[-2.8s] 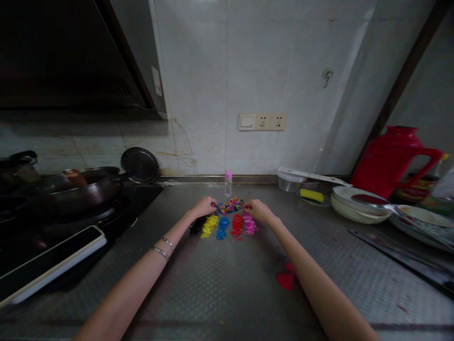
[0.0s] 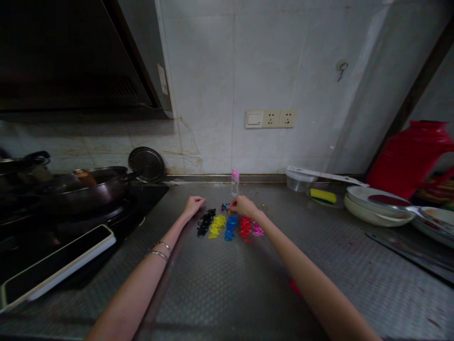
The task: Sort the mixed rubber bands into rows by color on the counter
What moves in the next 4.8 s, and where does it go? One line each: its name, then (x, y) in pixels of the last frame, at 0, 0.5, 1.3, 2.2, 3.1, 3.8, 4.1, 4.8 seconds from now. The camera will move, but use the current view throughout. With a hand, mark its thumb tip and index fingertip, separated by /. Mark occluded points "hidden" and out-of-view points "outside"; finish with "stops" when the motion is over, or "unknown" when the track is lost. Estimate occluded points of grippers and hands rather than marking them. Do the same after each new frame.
black rubber band: hidden (205, 206) (218, 203) (213, 208) hidden hidden hidden hidden
left hand: (206, 199)/(206, 203) (206, 200)/(206, 203) (217, 203)/(219, 204) (213, 204)/(215, 205) (219, 208)/(221, 207) (219, 205)/(221, 206) (232, 207)/(234, 209) (236, 208)/(238, 210)
right hand: (232, 209)/(232, 209) (260, 206)/(258, 208) (261, 211)/(258, 211) (262, 212)/(260, 213) (240, 214)/(233, 215) (248, 204)/(245, 204) (253, 203)/(250, 204) (254, 207)/(251, 206)

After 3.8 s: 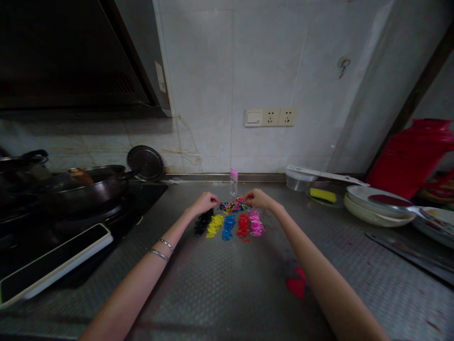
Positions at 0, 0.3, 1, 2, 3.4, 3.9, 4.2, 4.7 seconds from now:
left hand: (217, 204)/(219, 205) (230, 207)/(232, 208) (234, 207)/(236, 210) (206, 198)/(207, 200) (217, 208)/(219, 209) (221, 207)/(223, 208) (230, 214)/(232, 215) (222, 210)/(225, 210)
right hand: (246, 203)/(243, 203) (252, 203)/(249, 203) (253, 206)/(250, 205) (216, 205)/(208, 203) (248, 205)/(240, 202) stops

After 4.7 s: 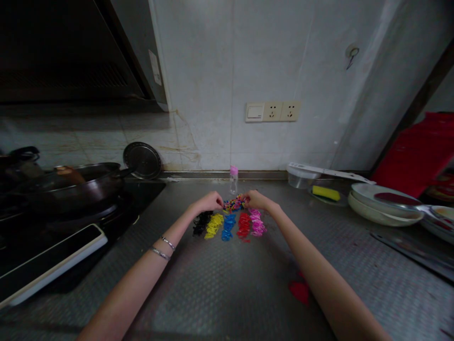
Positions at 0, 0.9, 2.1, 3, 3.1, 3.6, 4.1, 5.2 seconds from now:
red rubber band: hidden hidden hidden (223, 206) (230, 205) (257, 205) stops
left hand: (222, 209)/(225, 209) (218, 211)/(220, 212) (209, 198)/(209, 200) (206, 198)/(206, 201) (205, 199)/(206, 201) (218, 202)/(218, 202) (222, 208)/(220, 208) (214, 204)/(216, 207)
right hand: (247, 205)/(240, 203) (248, 204)/(240, 203) (246, 201)/(241, 199) (230, 210)/(222, 210) (235, 208)/(228, 209) (261, 207)/(254, 206) stops

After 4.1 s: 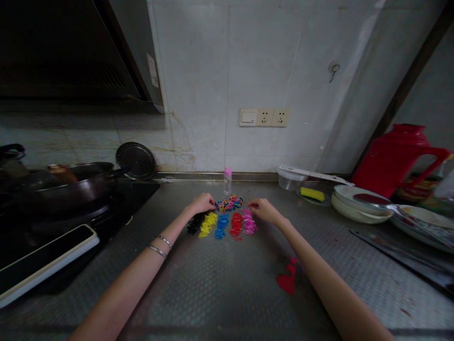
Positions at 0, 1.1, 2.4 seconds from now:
left hand: (216, 208)/(214, 208) (208, 205)/(210, 207) (196, 201)/(197, 202)
right hand: (253, 208)/(247, 207) (253, 209)/(247, 209) (243, 199)/(240, 196)

